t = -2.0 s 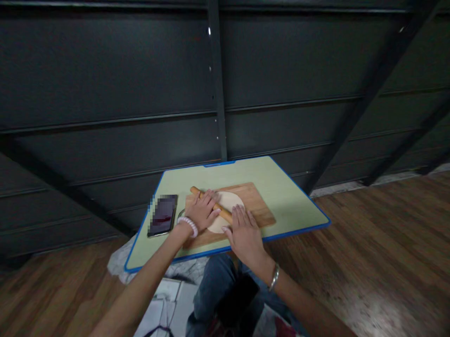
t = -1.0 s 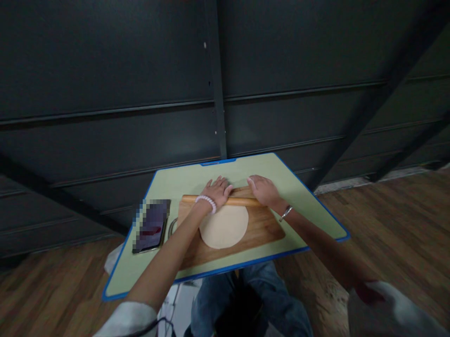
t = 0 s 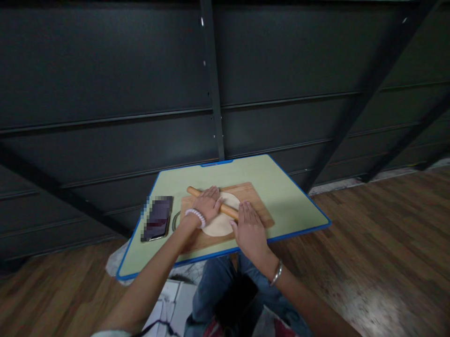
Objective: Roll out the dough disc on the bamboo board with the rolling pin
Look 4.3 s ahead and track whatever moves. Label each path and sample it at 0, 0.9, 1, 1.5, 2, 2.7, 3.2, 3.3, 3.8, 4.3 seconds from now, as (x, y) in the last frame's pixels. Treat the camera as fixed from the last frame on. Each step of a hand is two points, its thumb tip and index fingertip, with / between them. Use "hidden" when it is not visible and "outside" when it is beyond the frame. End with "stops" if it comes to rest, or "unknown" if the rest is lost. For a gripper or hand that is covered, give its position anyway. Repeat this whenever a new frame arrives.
wooden rolling pin: (221, 207) (207, 229) (205, 232) (203, 215) (198, 211) (206, 219) (212, 226) (213, 226) (217, 214) (221, 195)
left hand: (221, 199)/(218, 191) (209, 240)/(207, 221) (213, 245)/(206, 223) (212, 219)/(202, 204) (203, 208)/(195, 200) (220, 223)/(199, 211) (214, 244)/(210, 223) (212, 246)/(209, 224) (210, 217)/(211, 201) (217, 180)/(214, 177)
right hand: (232, 221)/(239, 205) (233, 230)/(233, 215) (234, 231)/(232, 214) (216, 194)/(218, 187) (195, 182)/(194, 182) (218, 192)/(215, 189) (244, 214)/(240, 201) (246, 220)/(245, 205) (234, 217)/(235, 200) (232, 178)/(238, 181)

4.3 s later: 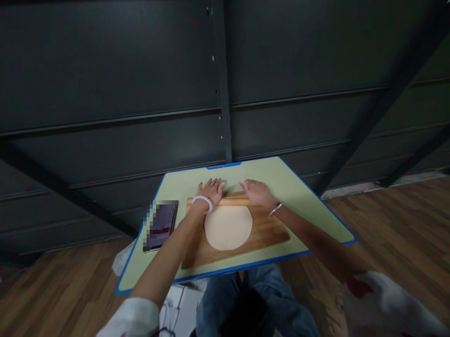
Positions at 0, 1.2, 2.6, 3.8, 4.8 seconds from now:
wooden rolling pin: (228, 201) (222, 224) (218, 238) (218, 239) (273, 224)
left hand: (223, 185)/(221, 181) (213, 224)/(214, 211) (211, 244)/(209, 238) (210, 249)/(208, 229) (252, 233)/(236, 212)
right hand: (240, 184)/(246, 186) (241, 229)/(238, 216) (228, 226)/(220, 216) (231, 231)/(224, 219) (297, 262)/(286, 252)

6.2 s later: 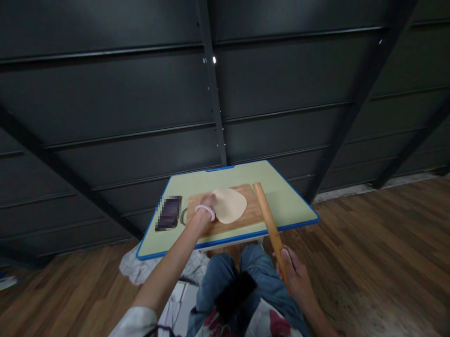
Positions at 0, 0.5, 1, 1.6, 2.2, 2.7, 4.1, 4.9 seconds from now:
wooden rolling pin: (271, 226) (241, 215) (221, 217) (219, 204) (219, 197) (218, 206) (221, 222) (226, 214)
right hand: (283, 250)/(275, 253) (262, 233)/(259, 224) (236, 220)/(233, 214) (227, 191)/(225, 185) (224, 179)/(225, 179) (233, 198)/(232, 190) (239, 237)/(239, 220) (245, 223)/(246, 211)

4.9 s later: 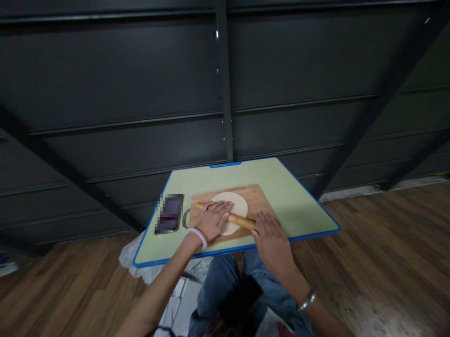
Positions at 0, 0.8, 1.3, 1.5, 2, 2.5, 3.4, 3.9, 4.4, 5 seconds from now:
wooden rolling pin: (233, 218) (225, 231) (222, 229) (222, 225) (219, 211) (209, 204) (216, 220) (219, 225) (219, 213) (216, 203)
left hand: (228, 214)/(233, 205) (219, 230)/(219, 228) (216, 238)/(220, 225) (218, 230)/(217, 215) (213, 210)/(207, 201) (197, 193)/(195, 193) (215, 231)/(206, 215) (219, 241)/(209, 222) (207, 215)/(204, 203) (201, 200)/(199, 191)
right hand: (255, 230)/(256, 216) (260, 249)/(247, 235) (259, 232)/(245, 216) (244, 216)/(243, 202) (224, 189)/(223, 186) (210, 176)/(213, 180) (229, 205)/(222, 199) (237, 220)/(228, 212) (210, 213)/(206, 203) (207, 197)/(204, 196)

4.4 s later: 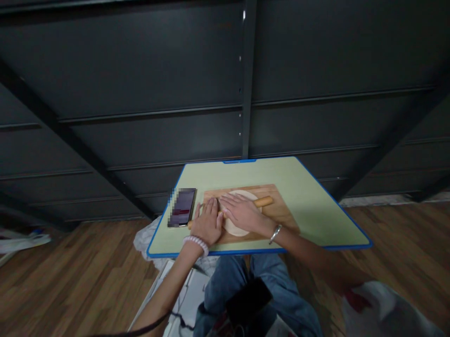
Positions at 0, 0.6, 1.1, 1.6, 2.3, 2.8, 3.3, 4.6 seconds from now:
wooden rolling pin: (232, 213) (229, 201) (233, 218) (238, 229) (248, 209) (252, 199) (245, 204) (232, 213)
left hand: (220, 213)/(216, 200) (214, 196)/(212, 188) (225, 225)/(221, 208) (228, 246)/(224, 224) (250, 192)/(249, 185) (261, 182)/(261, 174) (244, 196)/(248, 185) (236, 210)/(225, 198)
right hand: (224, 211)/(219, 201) (220, 194)/(217, 193) (227, 221)/(223, 207) (236, 248)/(232, 227) (248, 208)/(252, 193) (257, 194)/(257, 185) (245, 209)/(246, 196) (243, 198)/(240, 190)

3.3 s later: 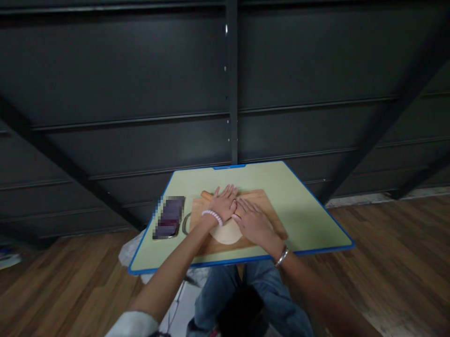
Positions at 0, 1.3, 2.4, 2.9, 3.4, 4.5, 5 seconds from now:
wooden rolling pin: (234, 210) (221, 220) (217, 211) (221, 228) (226, 237) (278, 263) (284, 263)
flat dough disc: (226, 223) (226, 223) (226, 223) (226, 223) (226, 223) (229, 217) (233, 209)
left hand: (233, 202)/(237, 191) (224, 217)/(214, 205) (215, 198)/(210, 190) (231, 234)/(219, 216) (234, 262)/(229, 237) (228, 236)/(233, 224) (241, 202)/(243, 199)
right hand: (234, 215)/(235, 202) (231, 205)/(229, 196) (225, 190)/(227, 189) (243, 225)/(239, 215) (244, 240)/(245, 231) (302, 304)/(291, 291) (307, 303)/(294, 293)

